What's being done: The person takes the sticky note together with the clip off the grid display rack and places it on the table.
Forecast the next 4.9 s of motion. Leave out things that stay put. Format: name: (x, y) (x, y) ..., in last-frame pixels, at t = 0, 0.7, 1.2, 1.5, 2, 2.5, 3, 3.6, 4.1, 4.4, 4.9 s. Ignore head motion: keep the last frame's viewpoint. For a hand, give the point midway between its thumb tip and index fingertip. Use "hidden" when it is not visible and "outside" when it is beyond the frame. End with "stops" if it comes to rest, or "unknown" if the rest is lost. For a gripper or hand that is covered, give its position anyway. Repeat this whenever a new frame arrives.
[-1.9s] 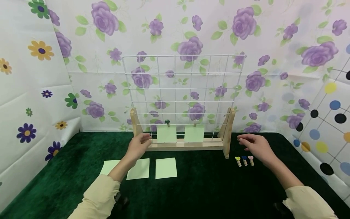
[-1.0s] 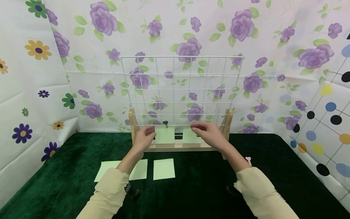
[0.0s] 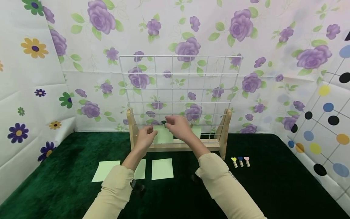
light green sticky note: (164, 135) (163, 135) (164, 136) (164, 137) (165, 139) (165, 145) (165, 150) (170, 157) (174, 164) (183, 164) (185, 165)
green heart wooden clip: (164, 123) (163, 122) (162, 125) (163, 125) (164, 126) (163, 125) (171, 130) (189, 139) (209, 146) (222, 147) (244, 151)
left hand: (154, 128) (155, 128) (157, 128) (156, 128) (155, 132) (157, 136) (155, 141) (158, 148) (165, 152) (170, 154) (172, 156)
right hand: (163, 120) (161, 120) (160, 122) (161, 122) (161, 122) (161, 120) (168, 127) (185, 135) (204, 142) (217, 142) (238, 146)

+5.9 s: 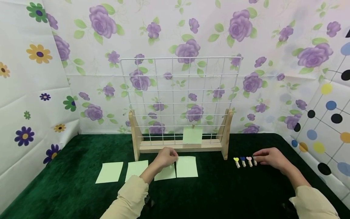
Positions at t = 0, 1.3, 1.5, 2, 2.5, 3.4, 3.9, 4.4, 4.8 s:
left hand: (176, 157) (173, 153) (172, 150) (171, 140) (177, 132) (183, 130) stops
right hand: (250, 156) (249, 149) (245, 147) (233, 135) (209, 128) (192, 121) (190, 119) stops

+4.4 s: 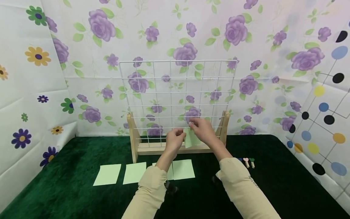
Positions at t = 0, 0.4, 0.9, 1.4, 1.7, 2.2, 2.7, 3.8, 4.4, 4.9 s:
light green sticky note: (191, 138) (192, 138) (191, 139) (190, 142) (190, 142) (189, 143) (190, 143) (191, 155) (194, 160) (200, 162)
white heart wooden clip: (190, 125) (190, 125) (189, 124) (189, 125) (189, 125) (189, 124) (190, 123) (200, 135) (215, 143) (229, 149)
left hand: (183, 131) (183, 131) (182, 131) (181, 134) (180, 134) (180, 134) (180, 135) (181, 144) (183, 149) (188, 152)
right hand: (187, 121) (186, 121) (186, 123) (186, 123) (187, 123) (187, 123) (186, 120) (197, 131) (210, 139) (224, 144)

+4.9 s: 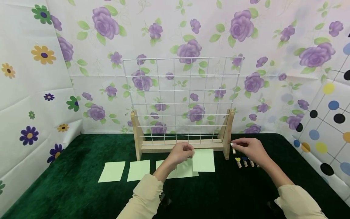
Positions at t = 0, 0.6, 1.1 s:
light green sticky note: (203, 161) (209, 165) (211, 167)
white heart wooden clip: (233, 148) (252, 150) (262, 155)
left hand: (192, 151) (196, 156) (199, 157)
right hand: (228, 142) (246, 146) (256, 150)

